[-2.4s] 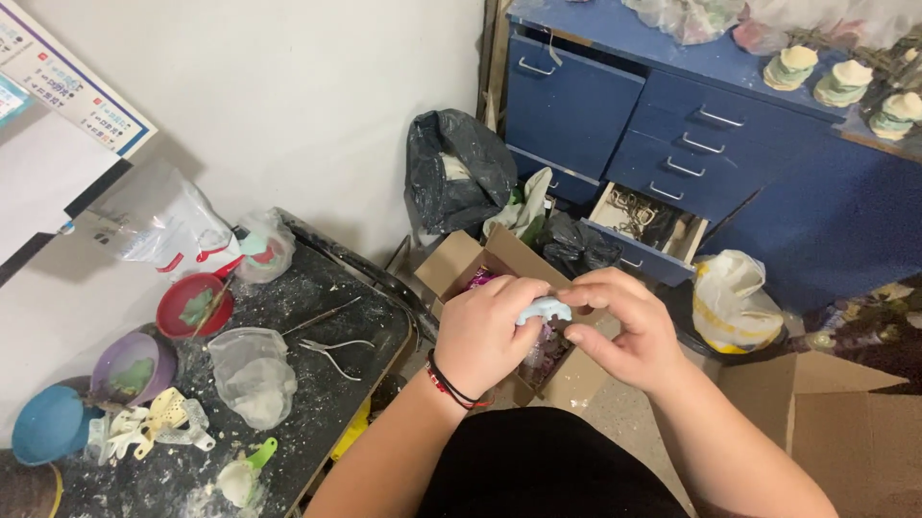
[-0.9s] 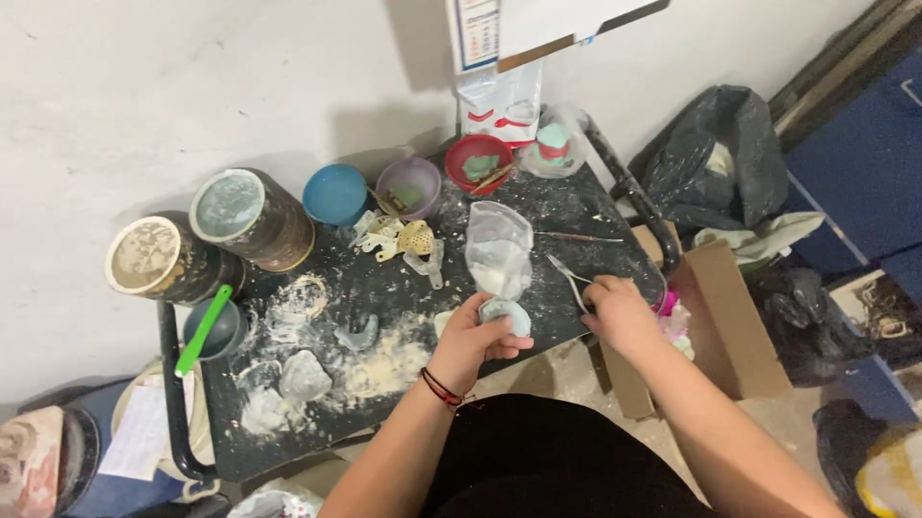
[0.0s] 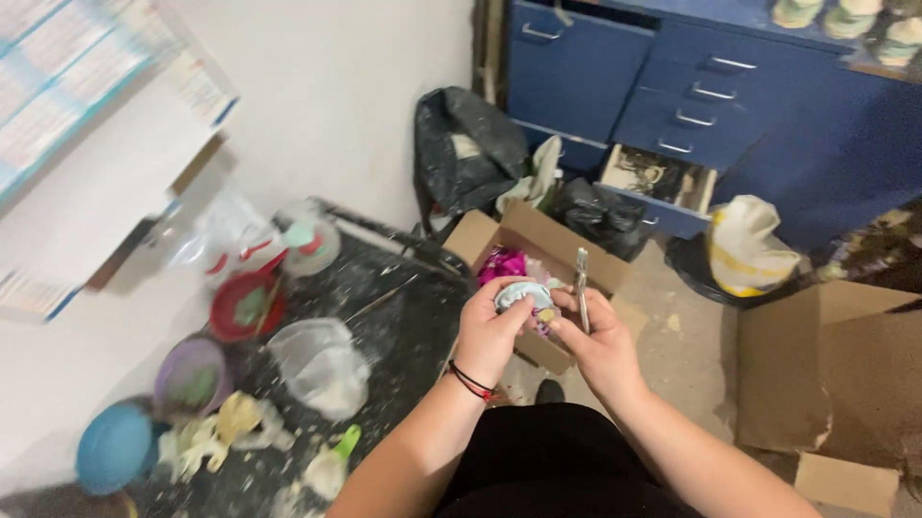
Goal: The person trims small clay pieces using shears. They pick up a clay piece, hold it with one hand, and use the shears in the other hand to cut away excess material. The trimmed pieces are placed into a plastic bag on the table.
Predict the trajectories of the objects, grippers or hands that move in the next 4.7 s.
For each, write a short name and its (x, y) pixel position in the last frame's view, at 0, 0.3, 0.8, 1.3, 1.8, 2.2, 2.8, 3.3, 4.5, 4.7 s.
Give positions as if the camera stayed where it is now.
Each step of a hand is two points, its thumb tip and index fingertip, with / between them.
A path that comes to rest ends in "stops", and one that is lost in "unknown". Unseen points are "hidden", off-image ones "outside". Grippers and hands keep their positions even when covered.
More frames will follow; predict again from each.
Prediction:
light blue dental cast: (523, 298) (595, 260) (593, 219) (585, 216) (589, 221) (590, 216) (584, 207) (596, 217) (604, 221) (603, 229)
metal cutting shears: (582, 285) (662, 234) (646, 230) (633, 222) (649, 213) (657, 193) (644, 202) (653, 205) (660, 197) (673, 188)
left hand: (533, 301)/(532, 278) (607, 262)/(603, 251) (604, 221)/(596, 215) (590, 217)/(584, 210) (594, 226)/(589, 217) (598, 220)/(597, 210) (591, 211)/(585, 203) (600, 216)/(592, 216) (610, 221)/(610, 221) (610, 234)/(610, 237)
right hand: (551, 324)/(553, 299) (615, 268)/(619, 263) (645, 286)/(617, 253) (643, 279)/(617, 260) (656, 271)/(618, 253) (668, 261)/(627, 241) (649, 267)/(626, 256) (653, 270)/(626, 257) (654, 267)/(638, 257) (657, 261)/(633, 244)

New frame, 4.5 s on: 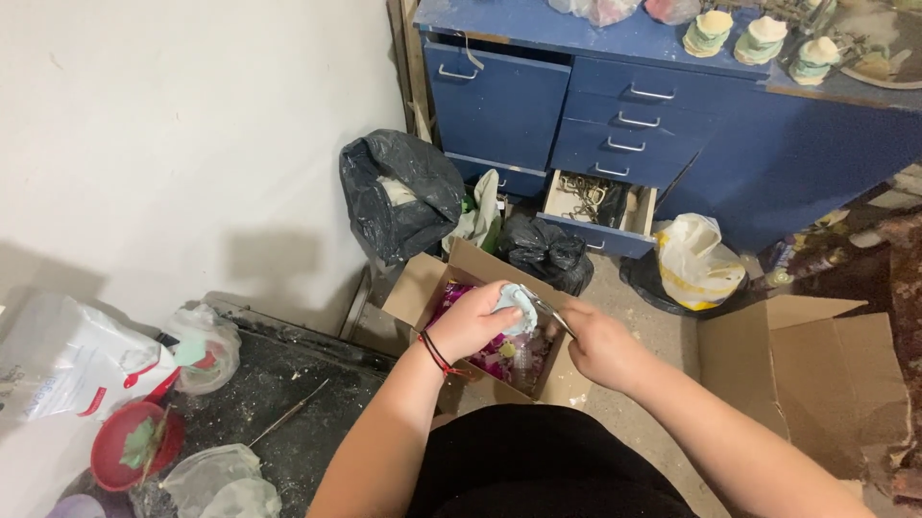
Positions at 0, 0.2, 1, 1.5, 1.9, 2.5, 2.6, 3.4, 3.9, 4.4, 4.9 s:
light blue dental cast: (516, 308) (515, 318) (511, 322) (509, 295) (528, 307) (454, 351) (410, 383) outside outside outside outside
metal cutting shears: (550, 312) (554, 317) (547, 303) (555, 280) (558, 275) (498, 297) (468, 347) (344, 411) stops
clear plastic bag: (222, 483) (222, 483) (222, 483) (222, 483) (222, 483) (222, 483) (222, 483) (222, 483) (222, 483) outside outside
left hand: (520, 309)/(523, 306) (522, 324)/(523, 326) (514, 319)/(512, 314) (515, 300)/(528, 277) (525, 312)/(532, 284) (453, 358)/(446, 336) (408, 391)/(397, 364) outside outside outside outside
right hand: (576, 346)/(560, 335) (575, 346)/(550, 327) (597, 320)/(580, 313) (597, 303)/(581, 281) (593, 281)/(581, 258) (534, 325)/(525, 313) (481, 359)/(471, 343) (343, 494)/(325, 496) (241, 448)/(240, 409) (179, 503)/(183, 492) outside

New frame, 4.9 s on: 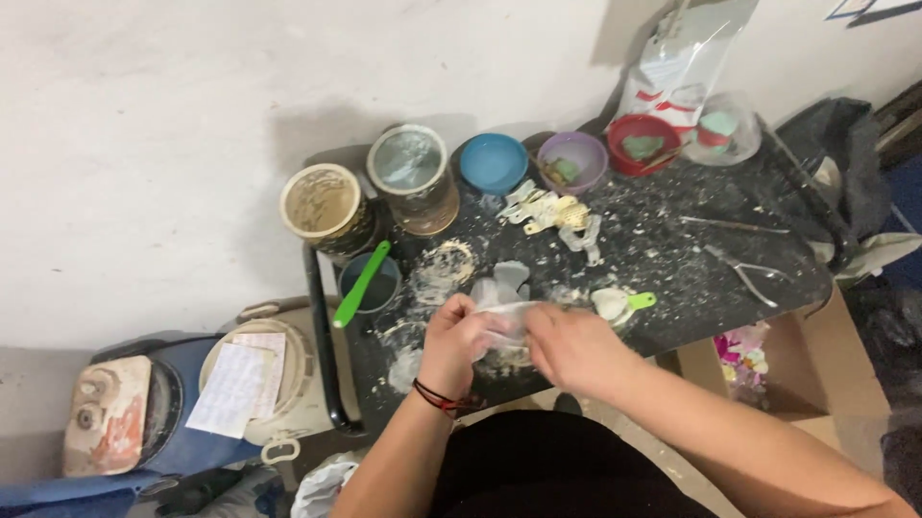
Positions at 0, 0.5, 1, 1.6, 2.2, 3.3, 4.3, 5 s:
clear plastic bag: (501, 317) (452, 345) (506, 284) (448, 257) (449, 273) stops
white paper slip: hidden hidden hidden hidden hidden (483, 281) (499, 302) (473, 277)
left hand: (497, 319)/(481, 319) (457, 336)/(454, 323) (522, 350)/(532, 351) (450, 291)/(438, 259) (446, 286)/(439, 266) (460, 283)/(456, 269) (457, 300)/(463, 312) (456, 299)/(452, 278)
right hand: (524, 341)/(534, 336) (471, 362)/(469, 356) (515, 319)/(520, 313) (453, 317)/(476, 312) (468, 311)/(462, 290) (491, 275)/(492, 269) (520, 290)/(529, 290) (512, 284)/(487, 272)

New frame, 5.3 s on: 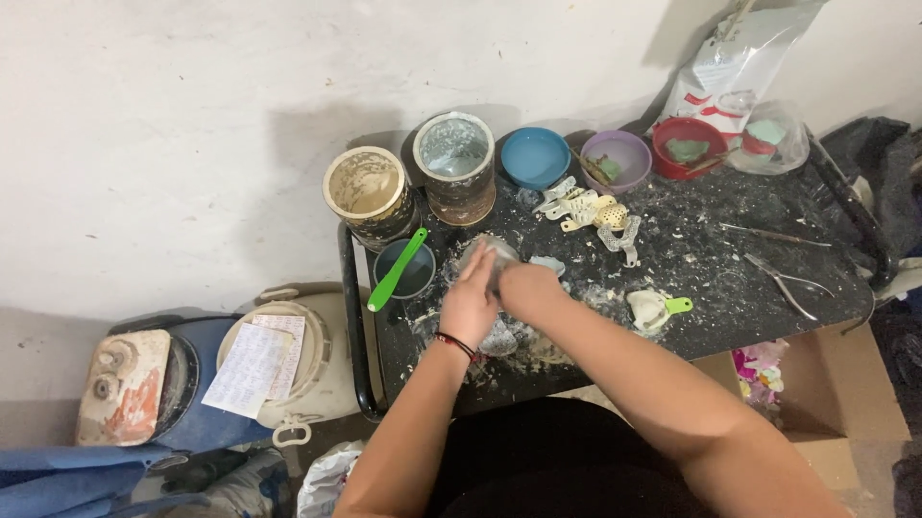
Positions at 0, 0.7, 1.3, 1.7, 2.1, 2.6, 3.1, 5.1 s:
light blue dental cast: (547, 266) (545, 270) (500, 265) (496, 267) (496, 267) hidden hidden hidden
clear plastic bag: (490, 258) (489, 261) (490, 261) (489, 264) (492, 266) (482, 259) (513, 257) outside
white paper slip: (509, 265) (490, 259) hidden hidden hidden hidden hidden hidden
blue horseshoe-shaped dental cast: (548, 305) (548, 305) (548, 305) (548, 305) (553, 303) (494, 265) hidden hidden
left hand: (489, 295)/(495, 252) (482, 287)/(477, 241) (491, 291)/(492, 243) (486, 296)/(492, 245) (481, 294)/(486, 246) (477, 293)/(484, 244) (484, 282)/(511, 244) outside
right hand: (512, 289)/(508, 292) (562, 276)/(550, 268) (515, 275)/(508, 275) (528, 267)/(509, 265) (578, 314)/(572, 308) (513, 281)/(509, 285) (549, 272)/(549, 264) outside

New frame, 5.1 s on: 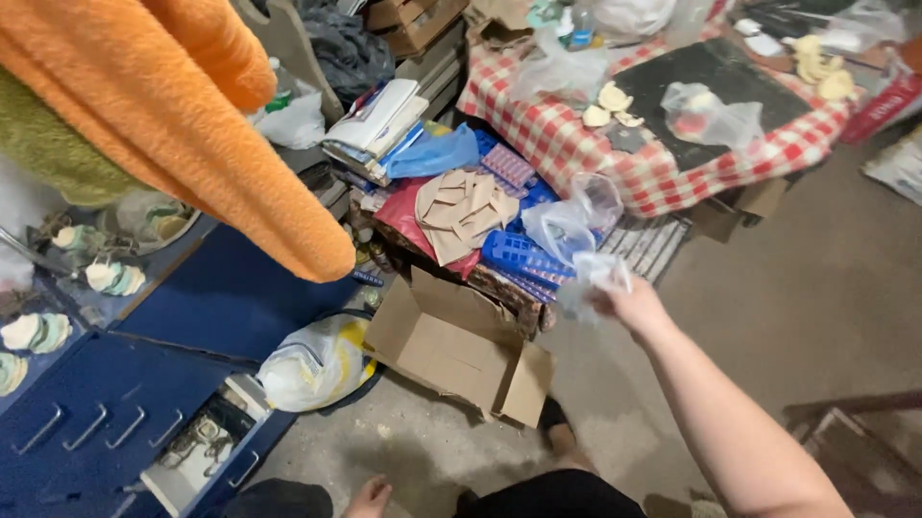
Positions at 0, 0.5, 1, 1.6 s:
clear plastic bag: (592, 288) (553, 212) (551, 204) hidden
right hand: (595, 277)/(597, 279) (555, 193)/(559, 209) (522, 237)/(518, 194) outside

